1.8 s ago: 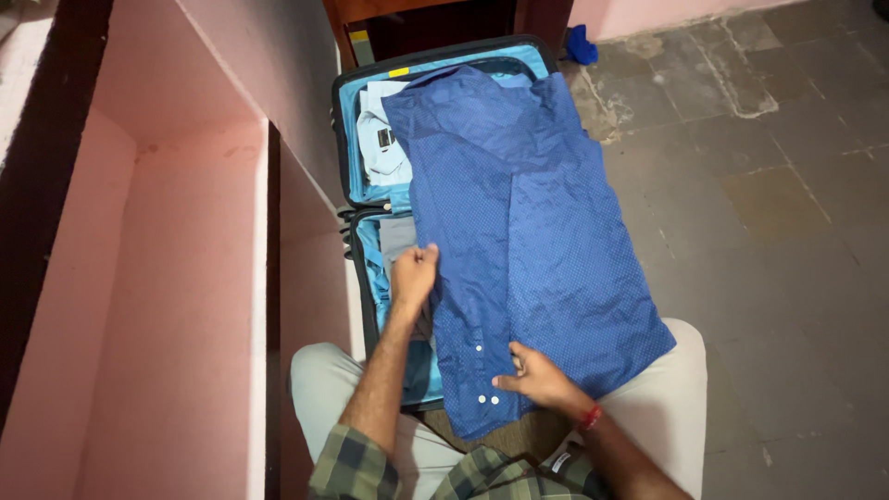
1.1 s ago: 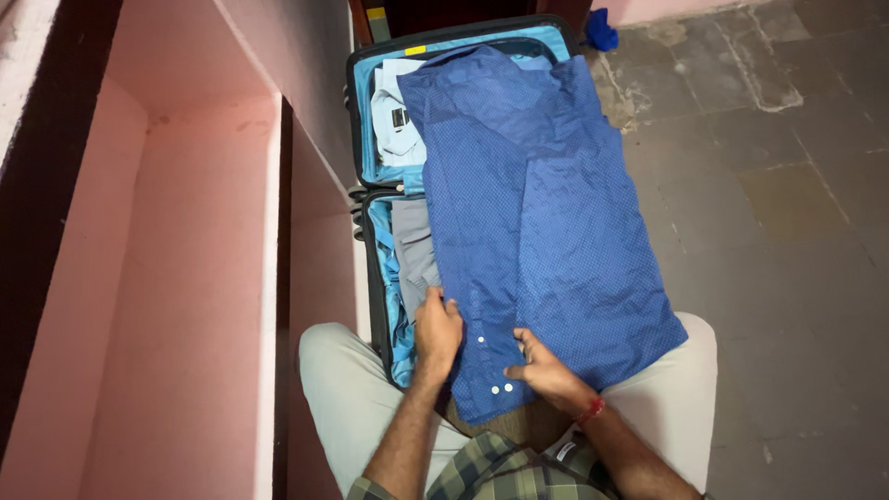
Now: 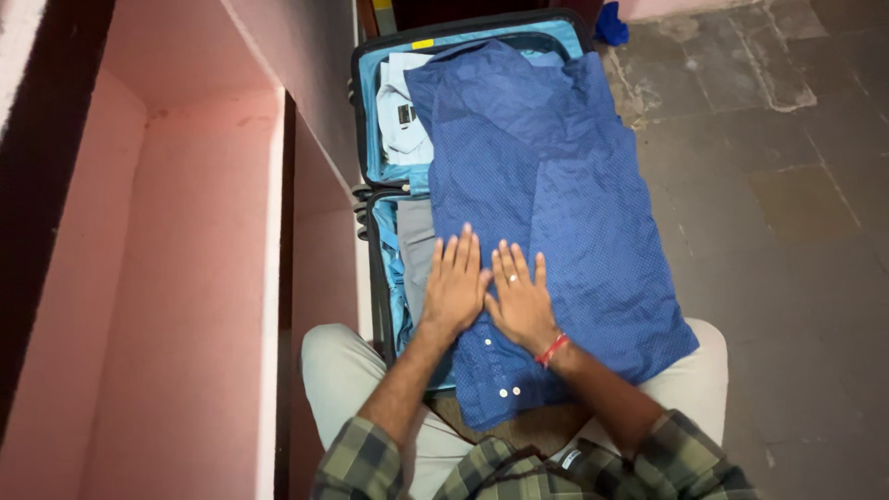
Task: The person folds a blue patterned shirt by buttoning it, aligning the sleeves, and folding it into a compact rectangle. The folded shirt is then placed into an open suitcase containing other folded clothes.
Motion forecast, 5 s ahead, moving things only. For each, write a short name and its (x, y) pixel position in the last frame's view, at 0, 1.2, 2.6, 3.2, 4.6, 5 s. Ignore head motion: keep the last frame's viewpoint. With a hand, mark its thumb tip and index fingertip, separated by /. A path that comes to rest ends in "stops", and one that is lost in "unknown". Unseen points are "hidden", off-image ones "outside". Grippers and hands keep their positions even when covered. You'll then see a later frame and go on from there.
blue patterned shirt: (545, 222) (539, 229) (540, 223) (518, 217) (507, 201) (503, 221)
left hand: (487, 272)/(467, 236) (468, 345)/(452, 337) (699, 375)/(682, 371) (586, 390)/(583, 390) (551, 351)/(544, 357) (504, 311)/(507, 310)
right hand: (486, 294)/(499, 253) (667, 302)/(672, 307) (643, 137)/(634, 134) (541, 156)/(538, 119) (379, 216)/(346, 199) (503, 313)/(501, 280)

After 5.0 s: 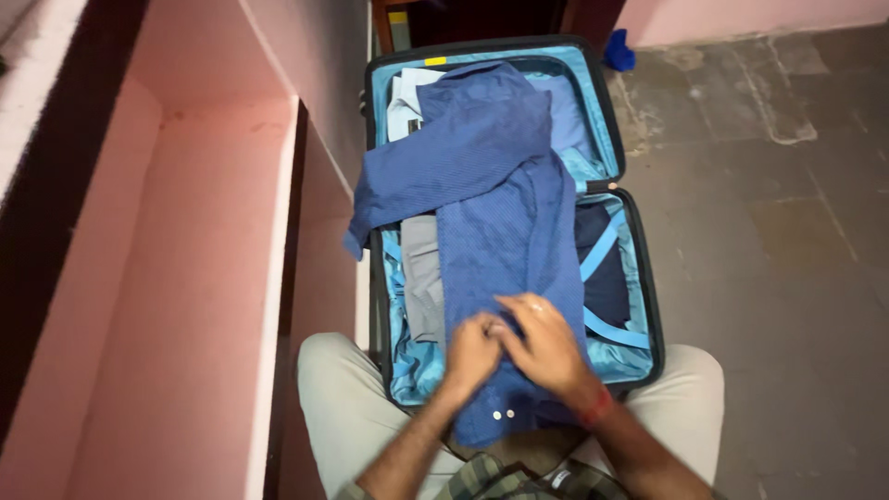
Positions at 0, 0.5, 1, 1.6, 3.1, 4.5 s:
blue patterned shirt: (503, 236) (501, 241) (507, 237) (507, 236) (504, 212) (514, 239)
left hand: (499, 325)/(502, 324) (405, 202)/(407, 191) (353, 158)/(349, 155) (526, 290)/(505, 282) (536, 108)/(527, 96) (444, 187)/(430, 166)
right hand: (498, 329)/(498, 296) (543, 392)/(542, 370) (589, 400)/(585, 374) (579, 362)/(594, 346) (559, 327)/(563, 321) (531, 379)/(532, 343)

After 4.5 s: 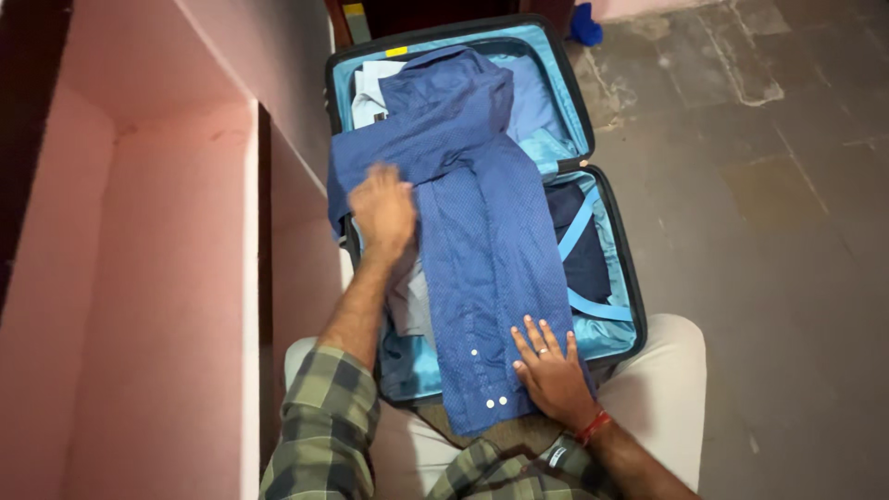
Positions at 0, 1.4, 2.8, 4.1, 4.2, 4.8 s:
left hand: (408, 186)/(391, 167) (327, 225)/(342, 243) (496, 302)/(505, 288) (533, 353)/(532, 328) (534, 353)/(531, 328) (527, 207)/(517, 206)
right hand: (517, 365)/(514, 330) (519, 361)/(515, 326) (564, 327)/(568, 307) (582, 333)/(586, 329) (588, 332)/(589, 330) (593, 335)/(592, 326)

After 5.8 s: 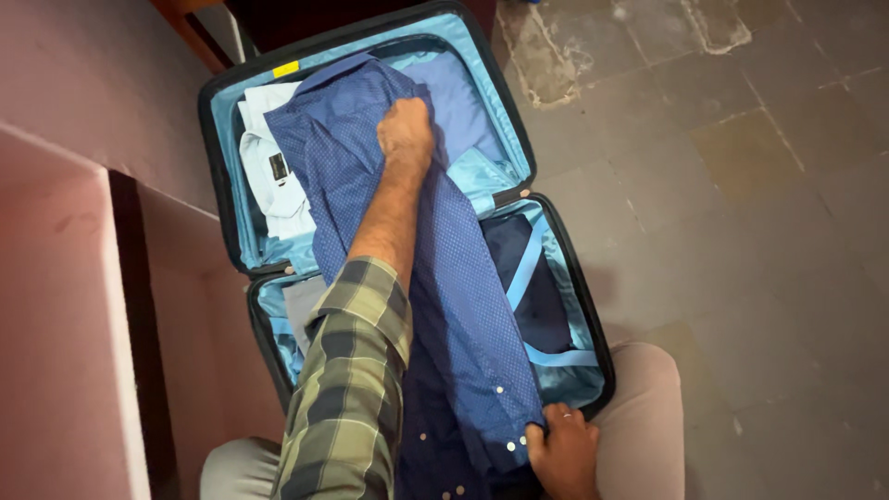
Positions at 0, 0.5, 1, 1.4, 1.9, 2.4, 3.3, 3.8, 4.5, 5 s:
blue patterned shirt: (433, 264) (432, 260) (431, 259) (422, 260) (424, 283) (426, 298) (415, 331) (401, 248) (405, 237) (423, 314)
left hand: (415, 119)/(415, 117) (414, 101)/(412, 100) (414, 100)/(412, 100) (441, 100)/(423, 101) (459, 339)/(438, 288) (411, 454)/(371, 442) (410, 477)/(381, 433) (321, 262)/(338, 259) (370, 328)/(350, 316) (378, 439)/(355, 413)
right hand: (534, 425)/(544, 416) (535, 422)/(545, 416) (524, 428)/(539, 415) (530, 418)/(539, 396) (540, 409)/(553, 386) (541, 415)/(549, 406) (553, 468)/(530, 475) (524, 247)/(513, 221) (499, 294)/(498, 273) (530, 385)/(528, 366)

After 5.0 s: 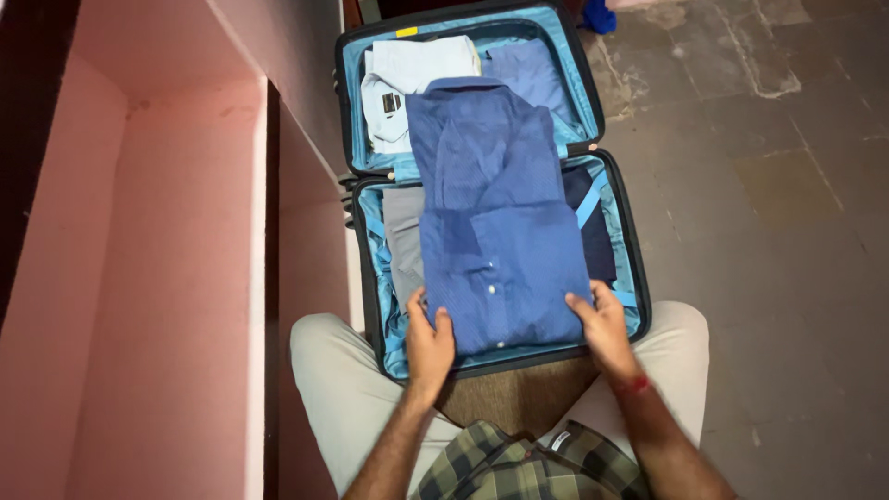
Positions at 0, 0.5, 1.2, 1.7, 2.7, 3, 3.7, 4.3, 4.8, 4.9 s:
left hand: (443, 311)/(425, 290) (460, 283)/(439, 274) (455, 262)/(436, 251) (442, 242)/(435, 242) (513, 283)/(490, 253) (495, 270)/(479, 240) (446, 240)/(433, 229) (503, 276)/(483, 247) (454, 230)/(430, 202) (451, 224)/(431, 196)
right hand: (572, 298)/(571, 285) (559, 283)/(580, 248) (555, 260)/(577, 243) (563, 239)/(573, 228) (514, 275)/(523, 243) (502, 272)/(509, 248) (511, 237)/(523, 218) (514, 272)/(528, 241) (560, 219)/(582, 191) (558, 219)/(573, 188)

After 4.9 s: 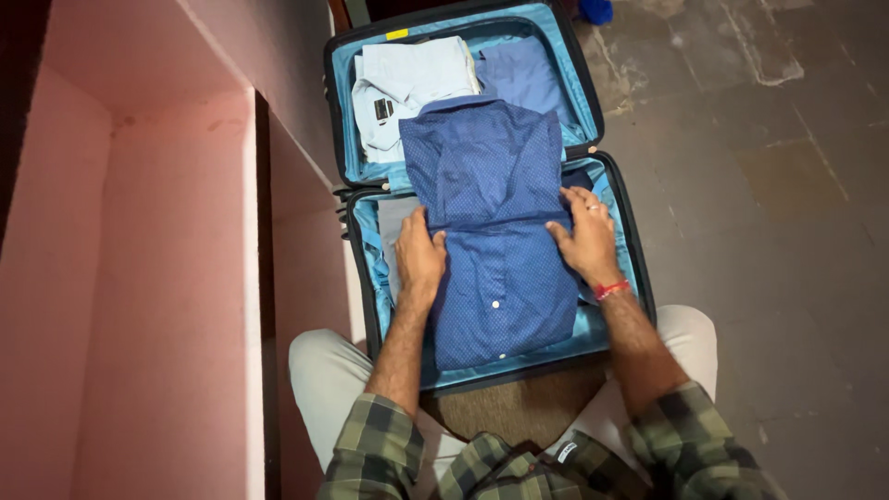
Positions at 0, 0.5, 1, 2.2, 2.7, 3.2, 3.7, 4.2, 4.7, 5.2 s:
blue patterned shirt: (493, 229) (493, 234) (495, 219) (497, 289) (499, 291) (497, 285) (500, 281) (499, 278) (498, 284) (503, 299)
left hand: (443, 232)/(421, 204) (426, 179)/(394, 160) (425, 153)/(430, 138) (427, 302)/(428, 292) (421, 232)/(416, 234) (411, 229)/(409, 240) (432, 282)/(425, 279) (491, 299)/(470, 290) (482, 267)/(478, 210) (491, 285)/(496, 271)
right hand: (552, 224)/(567, 191) (549, 168)/(565, 145) (558, 143)/(563, 113) (570, 291)/(566, 279) (567, 229)/(576, 226) (568, 219)/(574, 221) (579, 265)/(582, 259) (560, 276)/(581, 263) (549, 282)/(556, 278) (552, 289)/(558, 280)

